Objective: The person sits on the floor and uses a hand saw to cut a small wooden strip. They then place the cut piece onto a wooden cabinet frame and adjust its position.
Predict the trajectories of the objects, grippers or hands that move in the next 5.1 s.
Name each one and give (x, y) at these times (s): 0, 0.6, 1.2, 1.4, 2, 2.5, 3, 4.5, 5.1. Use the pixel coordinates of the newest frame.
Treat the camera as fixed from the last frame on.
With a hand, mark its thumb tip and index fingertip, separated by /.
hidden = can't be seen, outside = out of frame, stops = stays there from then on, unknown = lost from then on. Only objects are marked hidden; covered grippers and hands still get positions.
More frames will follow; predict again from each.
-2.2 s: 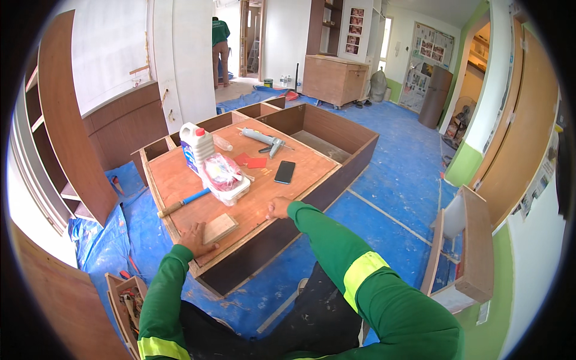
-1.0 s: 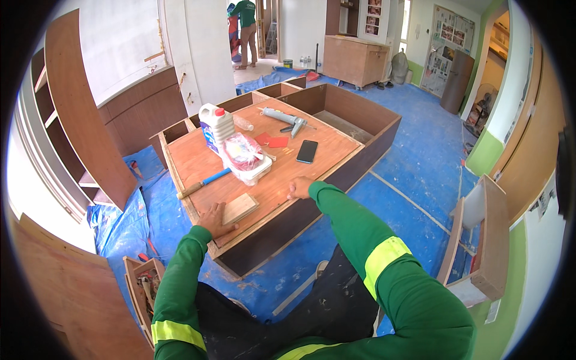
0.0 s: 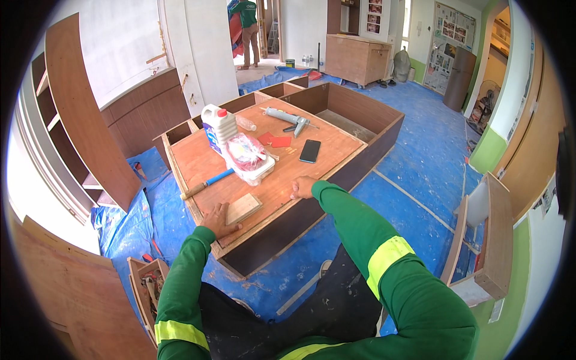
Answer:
left hand: (242, 227)/(225, 203) (239, 229)/(223, 206) (251, 223)/(235, 200) stops
right hand: (292, 198)/(297, 192) (288, 200)/(295, 195) (302, 188)/(307, 184) (302, 188)/(307, 184) (301, 190)/(306, 186) (301, 190)/(306, 185) (302, 189)/(307, 185) (303, 186)/(308, 182) (304, 185)/(308, 182)

